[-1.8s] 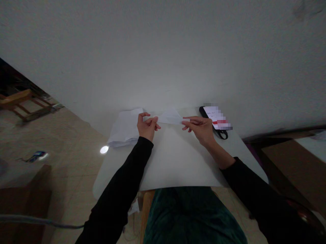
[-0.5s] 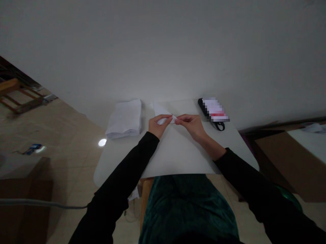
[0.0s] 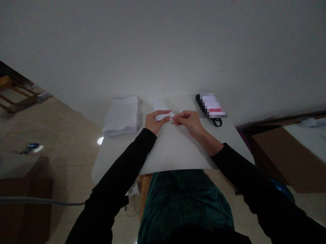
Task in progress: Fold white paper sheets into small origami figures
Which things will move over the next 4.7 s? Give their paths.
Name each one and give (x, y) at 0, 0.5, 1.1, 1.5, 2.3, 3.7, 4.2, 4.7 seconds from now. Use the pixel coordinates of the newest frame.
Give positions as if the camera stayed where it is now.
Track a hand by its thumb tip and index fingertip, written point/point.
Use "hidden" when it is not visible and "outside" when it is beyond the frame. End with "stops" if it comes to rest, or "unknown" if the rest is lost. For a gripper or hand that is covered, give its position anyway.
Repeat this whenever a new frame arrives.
small folded white paper: (162, 110) (166, 105) (173, 107) (173, 108) (168, 106) (173, 110) (171, 117) (171, 114)
left hand: (172, 117)/(169, 113) (174, 118)/(169, 109) (169, 118)/(170, 116) (167, 117)/(169, 117) (161, 109)/(160, 109) (163, 115)/(167, 115) (175, 125)/(171, 109) (177, 122)/(171, 107)
right hand: (172, 117)/(176, 118) (172, 116)/(177, 115) (180, 108)/(183, 104) (185, 105)/(180, 109) (183, 105)/(179, 106) (181, 108)/(182, 109) (176, 113)/(177, 115) (173, 117)/(174, 116)

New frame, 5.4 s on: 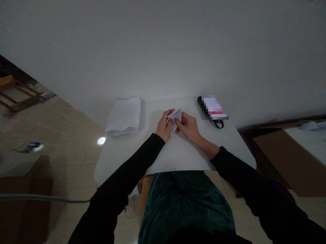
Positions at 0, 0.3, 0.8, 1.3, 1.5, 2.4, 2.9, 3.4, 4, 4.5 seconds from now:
left hand: (173, 118)/(174, 111) (173, 119)/(172, 111) (169, 119)/(170, 110) (167, 121)/(172, 111) (167, 118)/(172, 109) (176, 121)/(169, 106) (175, 121)/(172, 110) (175, 119)/(175, 118) (170, 112)/(167, 113) (169, 112)/(167, 114)
right hand: (173, 119)/(174, 119) (175, 121)/(173, 117) (175, 121)/(174, 123) (178, 116)/(173, 114) (180, 115)/(175, 113) (181, 109)/(181, 110) (178, 114)/(178, 112) (177, 114)/(177, 113) (175, 114)/(175, 119) (172, 119)/(174, 127)

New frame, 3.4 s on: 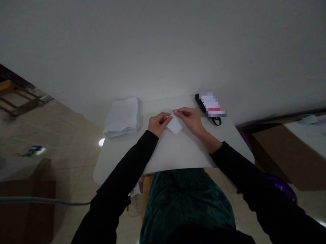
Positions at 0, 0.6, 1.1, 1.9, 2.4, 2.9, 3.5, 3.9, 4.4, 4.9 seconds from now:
small folded white paper: (175, 123) (171, 114) (166, 118) (172, 124) (166, 118) (170, 116) (175, 123) (171, 116) (172, 114) (174, 123)
left hand: (172, 118)/(172, 117) (167, 111)/(164, 112) (166, 111)/(164, 114) (169, 117)/(172, 110) (161, 110)/(158, 102) (166, 111)/(167, 115) (171, 116)/(173, 116) (170, 115)/(168, 113) (174, 119)/(172, 116) (172, 116)/(171, 118)
right hand: (174, 113)/(174, 112) (172, 114)/(173, 118) (169, 118)/(171, 126) (172, 115)/(172, 114) (169, 117)/(171, 124) (172, 115)/(175, 121) (174, 113)/(175, 115) (173, 113)/(175, 119) (174, 112)/(175, 118) (172, 116)/(173, 117)

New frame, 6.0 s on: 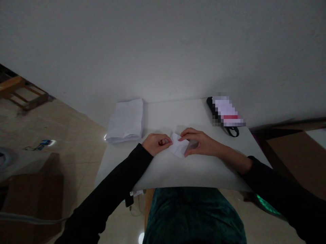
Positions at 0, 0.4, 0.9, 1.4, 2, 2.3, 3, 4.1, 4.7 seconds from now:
left hand: (172, 143)/(171, 143) (170, 151)/(172, 149) (170, 147)/(169, 148) (171, 144)/(170, 137) stops
right hand: (184, 157)/(179, 143) (184, 149)/(178, 145) (182, 144)/(182, 145) (179, 138)/(183, 142) (179, 137)/(182, 141) (177, 136)/(181, 140) (178, 136)/(182, 141) (178, 137)/(179, 137) (185, 143)/(184, 145)

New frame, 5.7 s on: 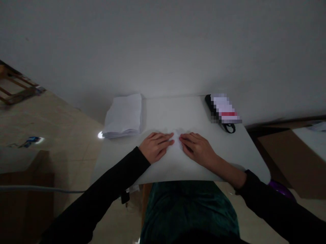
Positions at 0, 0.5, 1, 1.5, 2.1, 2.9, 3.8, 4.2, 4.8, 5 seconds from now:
small folded white paper: (177, 142) (176, 155) (188, 172) (177, 129) (178, 129) (176, 132) (175, 127) stops
left hand: (166, 147)/(174, 142) (168, 161)/(176, 155) (180, 110)/(187, 108) (174, 125)/(170, 121) (174, 136)/(176, 134) (171, 140)/(177, 128) (171, 130)/(171, 125) (173, 131)/(174, 128) stops
right hand: (183, 144)/(179, 141) (173, 162)/(174, 146) (196, 181)/(187, 182) (178, 127)/(184, 126) (176, 132)/(176, 130) (183, 135)/(177, 129) (180, 127)/(183, 130) stops

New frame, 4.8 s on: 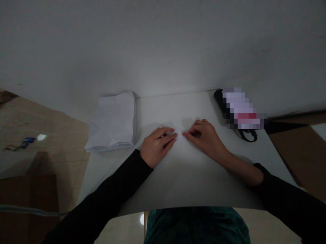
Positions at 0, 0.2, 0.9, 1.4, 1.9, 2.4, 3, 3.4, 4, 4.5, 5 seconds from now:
small folded white paper: (179, 136) (179, 135) (180, 137) (179, 135) (180, 135) (181, 135) (182, 140) (181, 152) (183, 155) (187, 139) (190, 135)
left hand: (175, 140)/(178, 136) (175, 140)/(178, 136) (177, 142)/(181, 136) (178, 142)/(180, 136) (177, 140)/(178, 137) (179, 142)/(179, 138) (178, 144)/(182, 137) (183, 153)/(188, 152) (185, 155)/(187, 153) (169, 138)/(176, 137) (185, 137)/(179, 137)
right hand: (183, 133)/(189, 139) (183, 133)/(188, 139) (184, 137)/(181, 137) (186, 144)/(179, 139) (199, 139)/(192, 135) (193, 139)/(187, 133) (189, 143)/(182, 136) (191, 150)/(182, 148) (186, 156)/(182, 159) (192, 142)/(190, 149) (194, 136)/(191, 143)

